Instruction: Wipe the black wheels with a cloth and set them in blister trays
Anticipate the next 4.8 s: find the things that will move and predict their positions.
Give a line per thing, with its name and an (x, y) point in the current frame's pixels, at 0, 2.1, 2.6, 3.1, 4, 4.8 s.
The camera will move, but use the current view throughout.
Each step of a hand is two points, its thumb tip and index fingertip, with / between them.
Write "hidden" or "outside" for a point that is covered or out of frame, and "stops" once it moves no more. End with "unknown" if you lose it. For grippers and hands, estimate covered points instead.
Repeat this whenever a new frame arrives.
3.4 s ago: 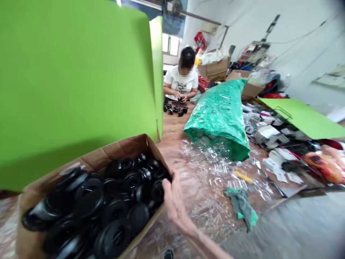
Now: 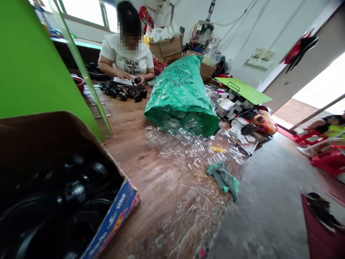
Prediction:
blue and red printed cardboard box: (62, 194) (62, 194) (62, 194) (62, 194) (62, 194) (21, 250)
clear plastic blister tray: hidden hidden hidden (191, 241) outside outside
clear plastic blister tray: hidden hidden hidden (208, 207) (192, 194) outside

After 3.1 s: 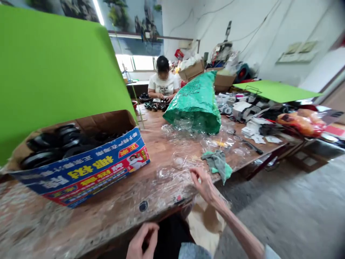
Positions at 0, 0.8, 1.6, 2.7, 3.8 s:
blue and red printed cardboard box: (84, 160) (84, 160) (88, 158) (104, 150) (104, 150)
clear plastic blister tray: (164, 173) (132, 193) (111, 197) (119, 193) (115, 199)
clear plastic blister tray: (181, 162) (180, 162) (152, 173) (145, 178) (149, 180)
left hand: (159, 225)/(159, 228) (140, 194)/(140, 188) unknown
right hand: (193, 173)/(189, 170) (184, 164)/(184, 161) (127, 143)/(131, 134) (162, 175)/(159, 169) (172, 137)/(170, 129)

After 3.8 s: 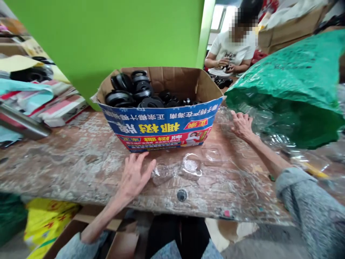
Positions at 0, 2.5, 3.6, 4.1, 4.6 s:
grey-green cloth: hidden (262, 226) (162, 238) (197, 235) outside
black wheel: hidden (171, 214) (151, 209) (153, 224) (150, 225)
clear plastic blister tray: (237, 124) (217, 185) stops
left hand: (155, 162)/(151, 154) (176, 219)/(169, 193) (153, 214)/(143, 198) (149, 217)/(155, 202) (155, 230)/(154, 211)
right hand: (230, 123)/(231, 112) (276, 249)/(268, 211) (157, 256)/(166, 216) (198, 239)/(193, 218) outside/(169, 257)

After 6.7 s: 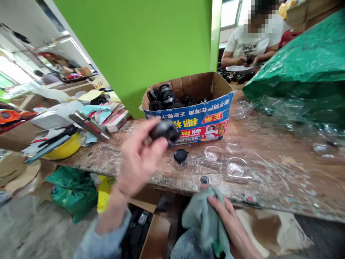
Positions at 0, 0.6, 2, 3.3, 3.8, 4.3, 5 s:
grey-green cloth: (205, 219) (208, 211) (196, 203) hidden hidden (209, 218) (206, 211)
black wheel: (164, 132) (186, 196) (181, 183) (209, 155) stops
black wheel: hidden hidden hidden hidden (161, 104) (168, 111) (193, 192)
left hand: (168, 141)/(163, 121) (192, 206)/(188, 180) (188, 185)/(173, 173) (215, 160)/(213, 155) (167, 106)/(172, 97) (169, 125)/(169, 105) (193, 201)/(188, 180)
right hand: (207, 195)/(201, 187) (207, 195)/(204, 182) (194, 206)/(193, 190) unknown

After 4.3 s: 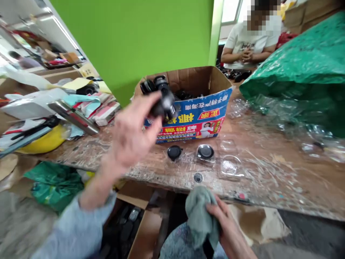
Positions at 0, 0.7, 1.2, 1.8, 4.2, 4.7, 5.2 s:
grey-green cloth: (202, 216) (199, 210) (205, 206) (199, 200) hidden hidden (209, 229)
black wheel: (163, 105) (182, 191) (189, 197) (184, 181) (230, 163) stops
left hand: (164, 120)/(164, 97) (186, 200)/(182, 178) (178, 188)/(185, 174) (183, 182)/(182, 170) unknown
right hand: (207, 200)/(204, 190) (202, 197)/(198, 180) (199, 185)/(194, 188) (202, 194)/(201, 179) unknown

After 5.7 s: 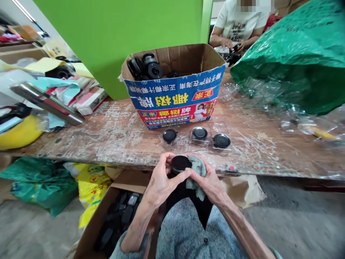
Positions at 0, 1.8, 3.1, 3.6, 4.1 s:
grey-green cloth: (197, 176) (185, 169) (214, 199) (222, 202) (224, 198)
black wheel: (181, 166) hidden (206, 132) (224, 119) (221, 123)
left hand: (185, 172)/(175, 156) (172, 166)/(182, 166) (214, 138)/(204, 124) (227, 124)/(225, 120) (178, 142)/(163, 130)
right hand: (187, 171)/(188, 160) (188, 191)/(178, 177) (207, 188)/(206, 187) (218, 193)/(214, 194) (223, 184)/(214, 180)

